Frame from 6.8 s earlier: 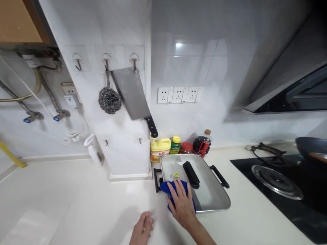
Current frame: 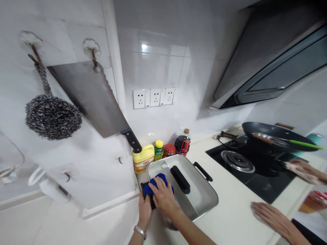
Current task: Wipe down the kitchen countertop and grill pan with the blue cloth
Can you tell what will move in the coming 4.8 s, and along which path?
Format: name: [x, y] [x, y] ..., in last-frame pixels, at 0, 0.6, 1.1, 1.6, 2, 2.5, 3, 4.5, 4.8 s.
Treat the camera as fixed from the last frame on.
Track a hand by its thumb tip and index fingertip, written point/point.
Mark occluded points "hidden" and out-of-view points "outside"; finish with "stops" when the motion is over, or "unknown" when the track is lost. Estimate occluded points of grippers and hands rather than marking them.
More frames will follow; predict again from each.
blue cloth: [156, 185] [198, 199] [204, 183] [193, 165] [186, 160] [195, 169] [207, 182] [213, 180] [214, 181]
left hand: [149, 191]/[148, 189] [147, 189]/[141, 185] [168, 194]/[174, 196] [168, 193]/[173, 194] [168, 195]/[173, 195] [167, 194]/[171, 194] [168, 193]/[172, 193] stops
right hand: [155, 196]/[149, 185] [199, 210]/[191, 197] [198, 182]/[194, 173] [186, 165]/[185, 159] [180, 161]/[177, 155] [187, 171]/[183, 164] [198, 178]/[197, 171] [212, 169]/[207, 170] [218, 176]/[212, 174]

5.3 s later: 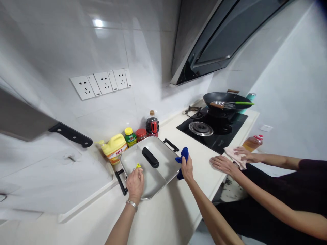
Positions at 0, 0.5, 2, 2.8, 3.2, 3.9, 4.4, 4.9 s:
blue cloth: [182, 162] [171, 181] [151, 220] [117, 207] [122, 242] outside outside outside
left hand: [139, 173]/[142, 171] [139, 173]/[142, 171] outside unknown
right hand: [184, 157]/[184, 152] [173, 180]/[181, 176] [148, 233]/[146, 213] [115, 221]/[112, 204] [130, 237]/[120, 224] outside [118, 239]/[106, 233] [100, 226]/[94, 223]

